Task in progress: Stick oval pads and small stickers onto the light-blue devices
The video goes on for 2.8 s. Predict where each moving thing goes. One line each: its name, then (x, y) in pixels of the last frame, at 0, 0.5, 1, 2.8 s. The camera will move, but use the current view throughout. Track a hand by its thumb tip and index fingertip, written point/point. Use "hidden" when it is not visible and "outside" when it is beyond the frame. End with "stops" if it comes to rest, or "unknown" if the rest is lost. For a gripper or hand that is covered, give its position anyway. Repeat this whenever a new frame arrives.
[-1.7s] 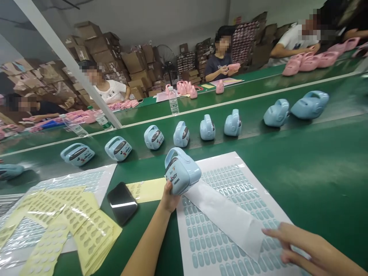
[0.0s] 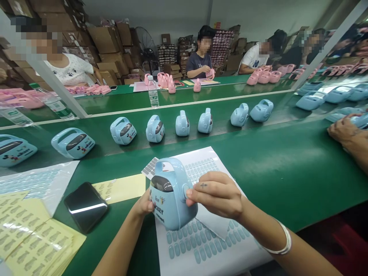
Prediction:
light-blue Mickey device: (173, 195) (174, 193) hidden (175, 179)
light-blue oval pad: (186, 190) (187, 189) (183, 178) hidden
left hand: (153, 206)/(177, 179) (154, 202)/(174, 189) unknown
right hand: (187, 194)/(188, 194) (192, 194)/(187, 192) (193, 216)/(182, 182) (179, 180)/(182, 183)

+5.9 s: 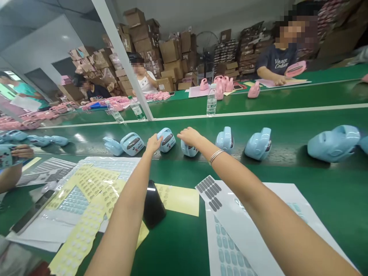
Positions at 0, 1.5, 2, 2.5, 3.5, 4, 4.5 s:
light-blue Mickey device: (132, 143) hidden hidden (191, 258) (126, 273) outside outside
light-blue Mickey device: (166, 140) (167, 160) stops
light-blue Mickey device: (190, 146) (196, 159) stops
light-blue Mickey device: (225, 140) (218, 141) (232, 167) stops
light-blue Mickey device: (259, 145) (259, 145) (259, 145) (258, 153) (298, 175) stops
white backing strip with gray stickers: (241, 226) (241, 226) (241, 226) (241, 226) (229, 221) (159, 204) (101, 190)
right hand: (184, 139)/(181, 139) (224, 134)/(218, 135) (235, 156)/(227, 157) (266, 146)/(260, 146) (268, 266)/(245, 255) unknown

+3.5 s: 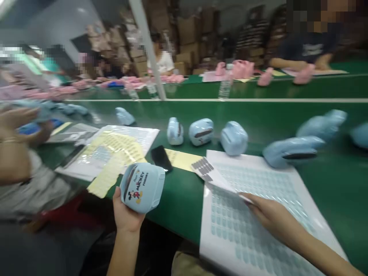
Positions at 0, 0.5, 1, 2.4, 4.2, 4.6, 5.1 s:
light-blue Mickey device: (142, 186) (130, 205) (116, 225) (222, 250) hidden (241, 217) (244, 225)
white backing strip with gray stickers: (221, 180) (166, 162) (122, 147) stops

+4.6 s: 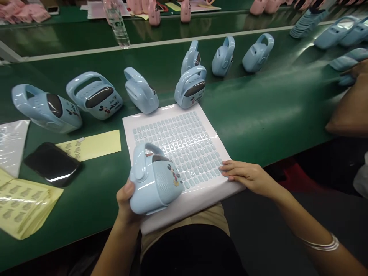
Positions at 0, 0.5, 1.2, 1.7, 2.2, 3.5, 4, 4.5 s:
light-blue Mickey device: (155, 180) (161, 183) (168, 186) (169, 186) (166, 185) (86, 77) (80, 74) (65, 72)
light-blue Mickey device: (191, 57) (191, 57) (191, 57) (191, 57) (191, 57) (191, 57) (191, 57) (175, 41)
light-blue oval pad: hidden (222, 171) (176, 192) (169, 186) (162, 182) hidden hidden hidden
left hand: (131, 179)/(151, 159) (144, 190)/(154, 161) (172, 198)/(161, 164) (167, 192)/(162, 164) (158, 190)/(160, 163) (93, 78)/(85, 64) (90, 58)/(79, 53) (167, 35)/(173, 40)
right hand: (228, 177)/(221, 176) (226, 171)/(219, 171) (179, 196)/(181, 199) (171, 191)/(176, 192) (177, 192)/(176, 190) unknown

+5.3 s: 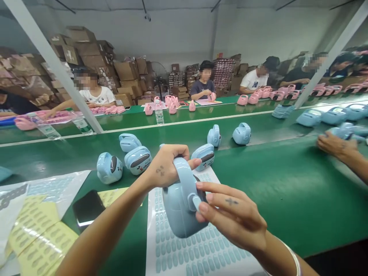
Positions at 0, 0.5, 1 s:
light-blue Mickey device: (183, 199) (177, 218) (154, 227)
light-blue oval pad: (197, 202) (191, 218) hidden
left hand: (201, 162)/(180, 166) (197, 173)/(174, 178) (157, 176)/(149, 191)
right hand: (202, 202)/(198, 215) (205, 222)/(194, 228) (227, 267)/(218, 243)

